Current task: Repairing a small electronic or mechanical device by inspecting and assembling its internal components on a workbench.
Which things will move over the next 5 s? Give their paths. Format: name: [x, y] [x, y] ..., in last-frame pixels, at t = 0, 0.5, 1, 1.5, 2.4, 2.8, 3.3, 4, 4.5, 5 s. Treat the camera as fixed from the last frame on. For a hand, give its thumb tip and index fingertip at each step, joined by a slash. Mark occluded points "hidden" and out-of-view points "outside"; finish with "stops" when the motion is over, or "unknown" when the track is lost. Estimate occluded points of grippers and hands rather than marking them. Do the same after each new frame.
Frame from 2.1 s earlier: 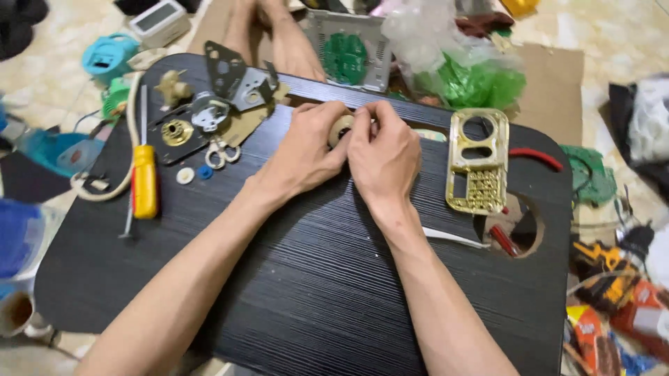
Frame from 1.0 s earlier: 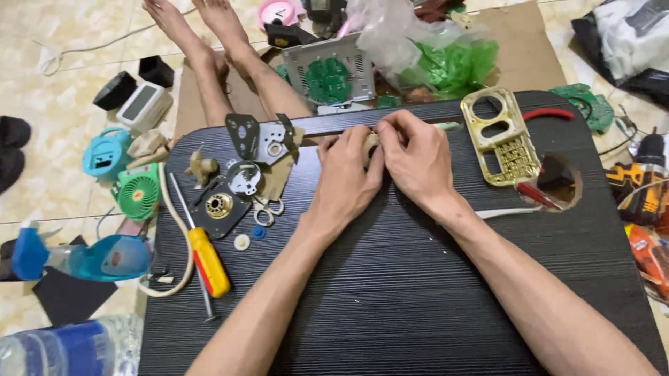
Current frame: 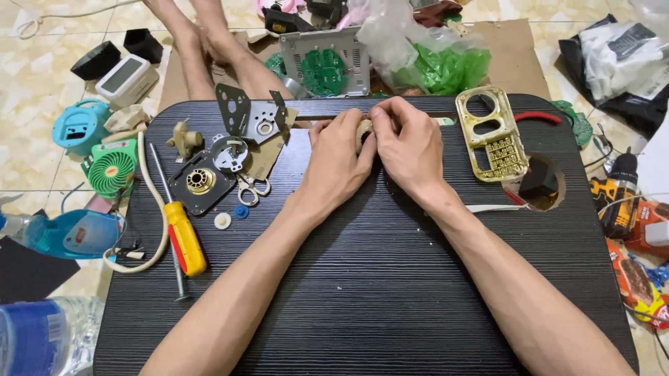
cream plastic coil spool: [365, 131] [364, 133] [365, 129] [362, 134] [360, 133] [361, 136] [352, 138] [334, 137] [327, 123] [338, 130]
left hand: [375, 136]/[369, 126] [374, 138]/[370, 127] [375, 138]/[370, 129] [373, 136]/[366, 129] [374, 139]/[368, 130] [370, 150]/[360, 142] [355, 142]/[346, 128] [346, 136]/[338, 108] [332, 124]/[329, 97] [336, 129]/[318, 94]
right hand: [379, 114]/[370, 118] [377, 115]/[368, 119] [377, 114]/[369, 119] [381, 114]/[371, 117] [381, 111]/[370, 115] [412, 99]/[402, 110] [409, 101]/[398, 109] [376, 113]/[368, 120] [350, 138]/[350, 134] [369, 112]/[367, 115]

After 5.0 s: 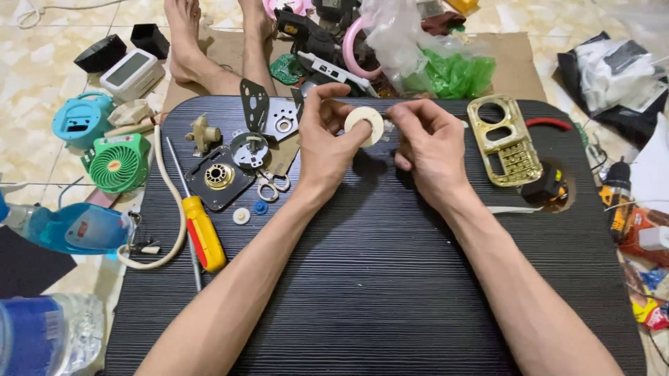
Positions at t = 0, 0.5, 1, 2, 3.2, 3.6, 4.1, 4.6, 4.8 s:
cream plastic coil spool: [364, 126] [344, 134] [327, 148] [349, 126] [376, 135] [374, 135] [365, 123] [355, 118] [364, 120]
left hand: [362, 125]/[345, 91] [342, 132]/[336, 104] [324, 154]/[322, 121] [348, 130]/[345, 104] [381, 137]/[367, 106] [375, 135]/[366, 107] [366, 121]/[354, 100] [358, 111]/[332, 96] [371, 118]/[350, 96]
right hand: [396, 109]/[392, 112] [452, 102]/[447, 105] [503, 98]/[500, 99] [420, 114]/[408, 125] [386, 157]/[383, 139] [402, 126]/[405, 111] [404, 121]/[404, 113] [387, 139]/[380, 144] [431, 101]/[414, 110]

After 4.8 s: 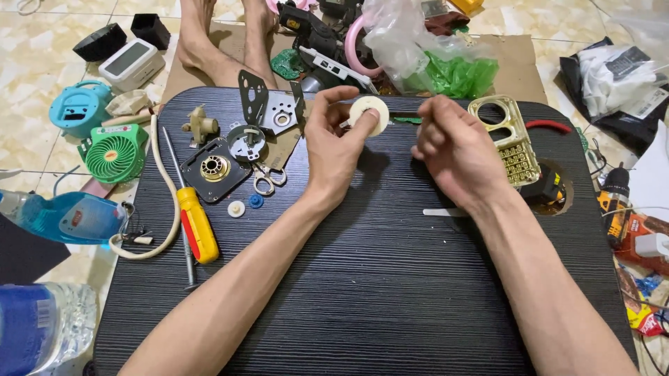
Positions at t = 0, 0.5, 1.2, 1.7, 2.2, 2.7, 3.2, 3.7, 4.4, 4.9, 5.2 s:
cream plastic coil spool: [369, 115] [384, 127] [378, 126] [385, 109] [372, 102] [362, 134] [394, 199] stops
left hand: [376, 113]/[356, 90] [390, 132]/[383, 113] [387, 129]/[382, 112] [369, 107]/[370, 90] [369, 105]/[358, 85] [362, 120]/[372, 110] [410, 148]/[399, 129] [409, 134]/[408, 104] [380, 114]/[386, 108] [374, 122]/[388, 113] [365, 132]/[383, 114]
right hand: [437, 98]/[420, 106] [456, 86]/[443, 92] [441, 99]/[429, 106] [420, 117]/[406, 112] [393, 125]/[388, 123] [427, 110]/[414, 96] [425, 102]/[421, 95] [415, 109]/[405, 106] [416, 126]/[426, 109] [402, 127]/[387, 119] [413, 122]/[407, 124]

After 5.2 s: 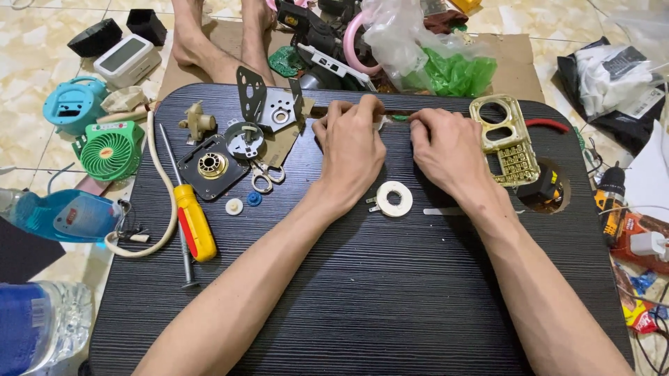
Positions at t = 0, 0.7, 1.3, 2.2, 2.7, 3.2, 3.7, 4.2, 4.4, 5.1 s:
cream plastic coil spool: [394, 198] [394, 198] [394, 198] [394, 198] [394, 198] [394, 198] [384, 174] [390, 143] [400, 133] [413, 138]
gold phone faceplate: [505, 140] [505, 140] [505, 140] [505, 140] [514, 145] [512, 145] [520, 138] [525, 142] stops
left hand: [366, 131]/[385, 113] [380, 130]/[389, 123] [400, 139]/[390, 129] [376, 137]/[366, 100] [397, 137]/[406, 118] [403, 129]/[397, 132] [405, 187]/[398, 158] [412, 150]/[397, 103] [415, 146]/[397, 107] [397, 125]/[397, 120]
right hand: [415, 121]/[408, 123] [436, 142]/[438, 117] [440, 131]/[460, 100] [421, 130]/[411, 131] [433, 127]/[431, 120] [442, 128]/[435, 119] [441, 127]/[432, 122] [408, 129]/[403, 122] [418, 125]/[414, 118] [407, 107]/[404, 103]

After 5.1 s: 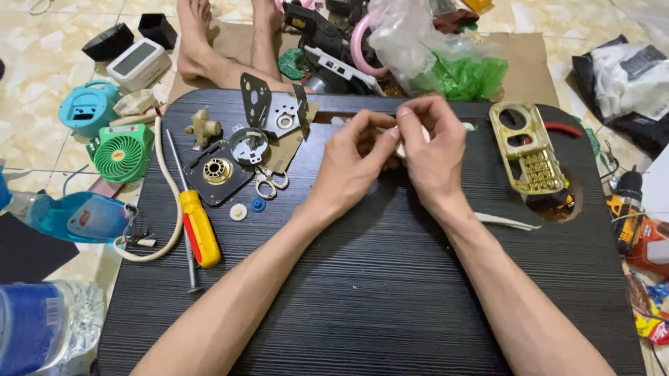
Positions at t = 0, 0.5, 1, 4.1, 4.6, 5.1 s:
cream plastic coil spool: [412, 142] [416, 135] [415, 134] [408, 145] [404, 154] [406, 152]
right hand: [406, 110]/[404, 107] [405, 111]/[398, 113] [403, 112]/[395, 113] outside outside [503, 359]/[502, 361]

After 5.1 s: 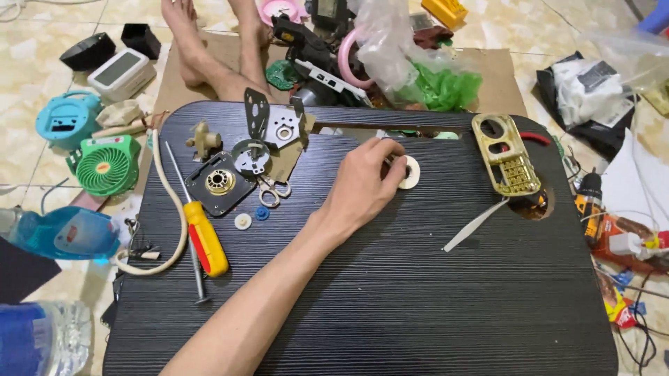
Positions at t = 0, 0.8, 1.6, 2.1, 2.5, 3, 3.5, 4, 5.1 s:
cream plastic coil spool: [406, 171] [405, 174] [395, 151] [385, 135] [383, 131] [407, 136] [403, 160] [383, 132] [382, 135]
left hand: [405, 160]/[403, 154] [403, 159]/[404, 155] [391, 151]/[391, 132] [377, 131]/[370, 113] [367, 123]/[370, 117] [374, 130]/[378, 129] [401, 149]/[395, 132] [374, 127]/[375, 111] [375, 133]/[374, 122]
right hand: [484, 354]/[483, 356] [468, 355]/[472, 361] [405, 140]/[411, 132] [413, 130]/[406, 144] [428, 118]/[411, 145] [426, 119]/[415, 136] [412, 126]/[401, 136] [403, 141]/[399, 127] [392, 145]/[394, 128]

